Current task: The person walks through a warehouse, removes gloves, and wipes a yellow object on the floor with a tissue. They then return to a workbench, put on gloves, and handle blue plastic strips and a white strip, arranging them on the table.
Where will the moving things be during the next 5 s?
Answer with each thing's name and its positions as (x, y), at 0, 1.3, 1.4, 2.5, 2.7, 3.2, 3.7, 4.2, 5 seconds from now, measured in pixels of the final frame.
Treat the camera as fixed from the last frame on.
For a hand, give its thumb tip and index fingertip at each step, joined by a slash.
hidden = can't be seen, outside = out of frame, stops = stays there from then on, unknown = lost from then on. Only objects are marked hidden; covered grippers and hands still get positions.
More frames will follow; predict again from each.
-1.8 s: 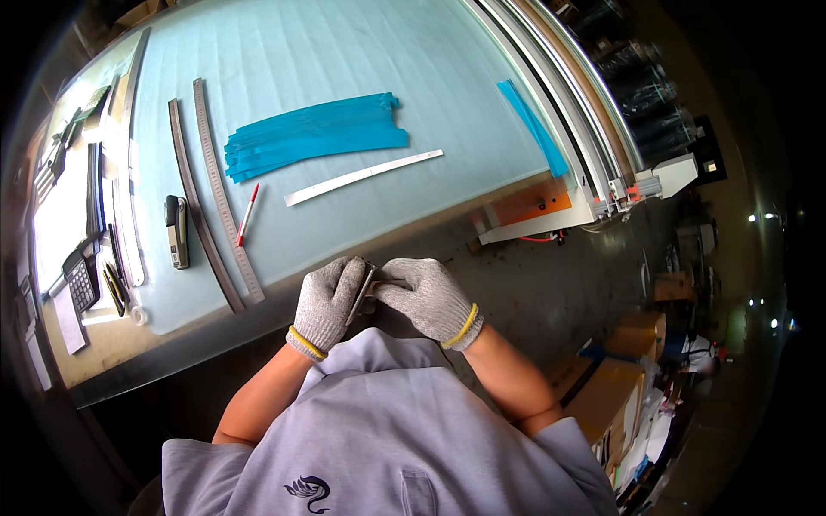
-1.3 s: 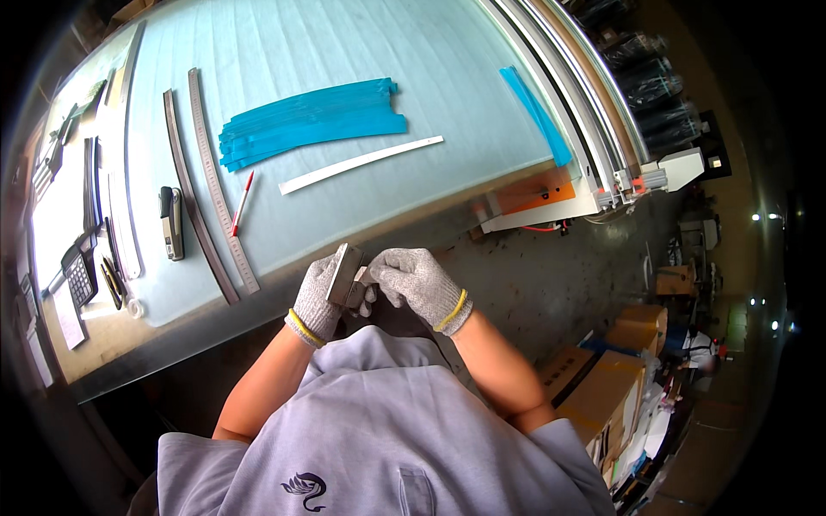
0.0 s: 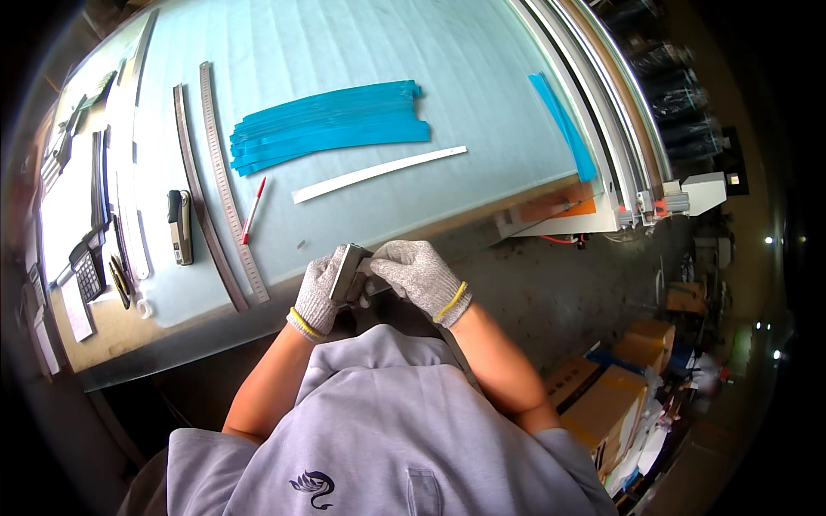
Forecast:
small metal blade case: (348, 275) (330, 245) (326, 243) (193, 312) stops
small steel blade: (365, 266) (401, 252) (401, 253) (343, 270) (333, 273) (377, 306) (446, 349) (542, 277) (613, 204)
grey knit glove with yellow cuff: (316, 299) (296, 260) (291, 262) (348, 344) (349, 328) (401, 429) outside (416, 371) (453, 233)
grey knit glove with yellow cuff: (423, 277) (443, 272) (441, 272) (362, 310) (379, 265) (418, 302) (480, 347) (565, 283) (624, 231)
left hand: (368, 284)/(369, 266) (330, 238)/(309, 243) (324, 237)/(304, 243) (335, 309)/(344, 294) (330, 306)/(341, 292) (380, 415)/(383, 411) (417, 515)/outside (414, 346)/(409, 350) (461, 203)/(452, 221)
right hand: (371, 263)/(366, 269) (404, 250)/(396, 257) (406, 251)/(397, 257) (339, 320)/(335, 324) (347, 263)/(340, 273) (388, 305)/(374, 306) (455, 346)/(449, 346) (551, 278)/(547, 276) (616, 210)/(615, 209)

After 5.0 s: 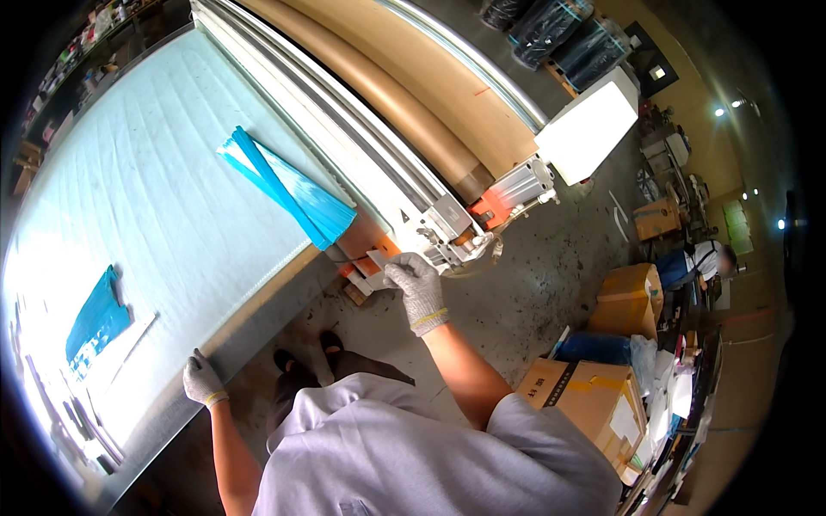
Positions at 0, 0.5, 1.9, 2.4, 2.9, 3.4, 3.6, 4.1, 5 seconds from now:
grey knit glove with yellow cuff: (201, 381) (206, 378) (175, 390) (164, 513) outside outside outside outside outside
grey knit glove with yellow cuff: (419, 290) (388, 235) (188, 373) (155, 504) outside outside (122, 509) outside outside
left hand: (196, 350)/(201, 366) (202, 350)/(205, 367) (151, 362)/(164, 357) (139, 498)/(142, 497) outside outside outside outside unknown
right hand: (387, 267)/(389, 262) (374, 210)/(378, 212) (162, 350)/(144, 339) (125, 488)/(126, 493) outside outside outside/(118, 511) outside unknown

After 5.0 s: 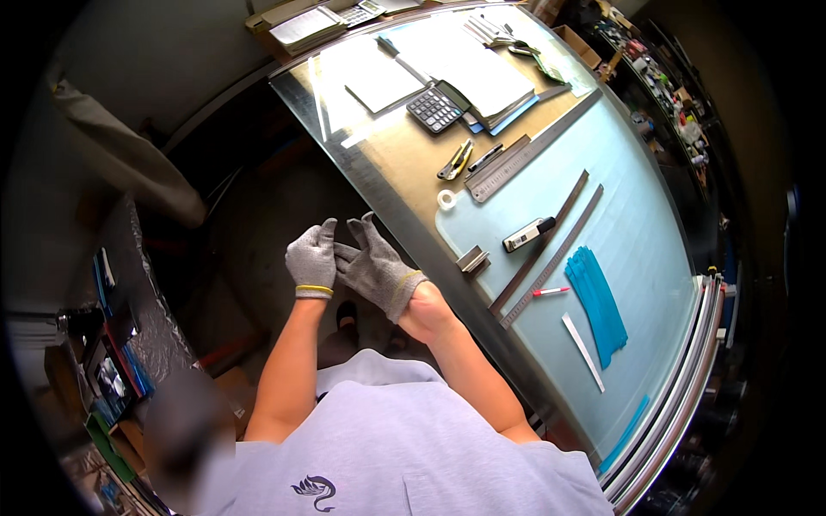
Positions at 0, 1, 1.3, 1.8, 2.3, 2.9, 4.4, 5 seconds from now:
grey knit glove with yellow cuff: (311, 259) (371, 298) (391, 286) (410, 301) (417, 271) (415, 249) (392, 228) (399, 225)
grey knit glove with yellow cuff: (377, 271) (484, 245) (438, 254) (464, 257) (465, 259) (441, 261) (417, 234) (429, 228)
left hand: (338, 220)/(329, 246) (402, 266)/(418, 252) (428, 263)/(435, 245) (441, 276)/(453, 263) (412, 301)/(420, 286) (428, 292)/(416, 294) (404, 257)/(395, 261) (408, 248)/(402, 255)
right hand: (386, 266)/(361, 244) (500, 236)/(487, 222) (439, 247)/(422, 228) (469, 242)/(461, 231) (462, 247)/(450, 230) (425, 270)/(421, 244) (406, 264)/(393, 246) (437, 279)/(433, 256)

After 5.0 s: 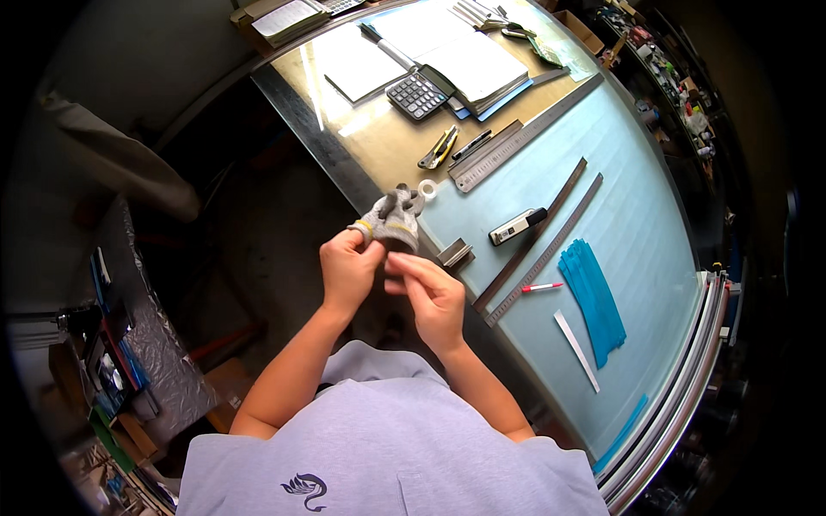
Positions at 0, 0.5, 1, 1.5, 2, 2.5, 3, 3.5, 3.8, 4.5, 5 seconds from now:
grey knit glove with yellow cuff: (372, 219) (482, 215) (479, 196) stops
grey knit glove with yellow cuff: (400, 222) (460, 232) (475, 232) stops
crumpled white tissue: hidden hidden hidden hidden hidden hidden (264, 377) (260, 321) (255, 279) (298, 217) (245, 250)
left hand: (376, 244)/(371, 251) (318, 291)/(318, 273) (305, 393)/(305, 383) (316, 387)/(314, 389) (327, 395)/(326, 396) (321, 410)/(319, 406) (256, 393)/(263, 371) (258, 334)/(259, 325) (238, 298)/(242, 293) (194, 318)/(191, 332) (203, 334)/(210, 332)
right hand: (404, 277)/(399, 254) (471, 243)/(467, 218) (474, 258)/(476, 227) (485, 298)/(485, 276) (471, 305)/(468, 286) (474, 307)/(472, 290) (402, 316)/(395, 300) (262, 322)/(265, 316) (258, 279)/(263, 277) (301, 218)/(301, 218) (247, 248)/(246, 245)

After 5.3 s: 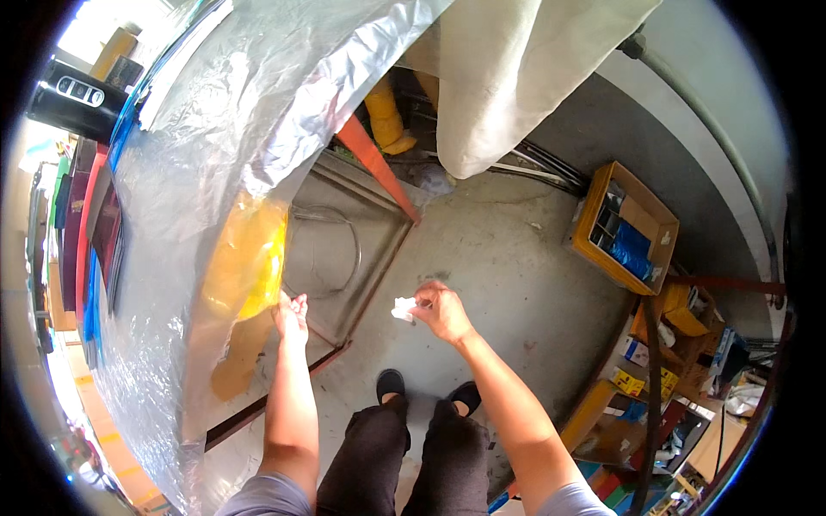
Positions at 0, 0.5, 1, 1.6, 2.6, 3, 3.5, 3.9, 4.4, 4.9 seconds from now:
crumpled white tissue: (404, 308) (414, 334) (541, 406) (519, 486) (467, 384) (507, 467) (522, 452) (401, 479) (442, 475) outside
stool with round yellow seat: (250, 259) (261, 265) (368, 366) (462, 438) (473, 446) (463, 439) (464, 446) (472, 450) stops
left hand: (282, 288)/(287, 290) (284, 308)/(283, 300) (407, 417)/(410, 416) (455, 475)/(459, 462) (413, 412)/(413, 403) (408, 408)/(407, 402) (401, 414)/(401, 403) (344, 460)/(345, 453) (277, 488)/(278, 483) (237, 477)/(240, 474)
right hand: (414, 314)/(417, 304) (423, 338)/(429, 331) (539, 415)/(545, 412) (517, 489)/(520, 493) (473, 399)/(471, 393) (498, 472)/(506, 465) (515, 457)/(515, 455) (408, 487)/(406, 481) (448, 483)/(448, 477) outside

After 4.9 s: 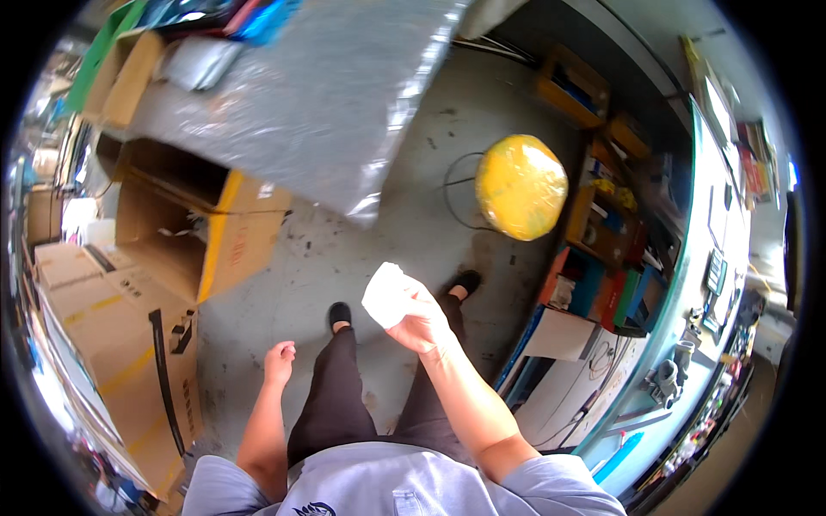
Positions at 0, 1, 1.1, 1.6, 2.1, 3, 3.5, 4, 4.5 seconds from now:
grey knit glove with yellow cuff: (665, 383) (665, 383) (665, 383) (665, 383) (647, 447) outside (533, 513) (542, 488) (540, 470)
left hand: (290, 348)/(292, 346) (268, 346)/(270, 343) (290, 323)/(292, 320) (662, 356)/(669, 361) (629, 476)/(632, 474) outside outside (579, 472)/(580, 462) (609, 458)/(594, 455)
right hand: (400, 298)/(382, 277) (414, 353)/(419, 343) (501, 372)/(506, 367) (609, 428)/(609, 424) (623, 488)/(623, 473) outside (563, 515)/(570, 500) (581, 498)/(586, 486) (585, 503)/(604, 497)

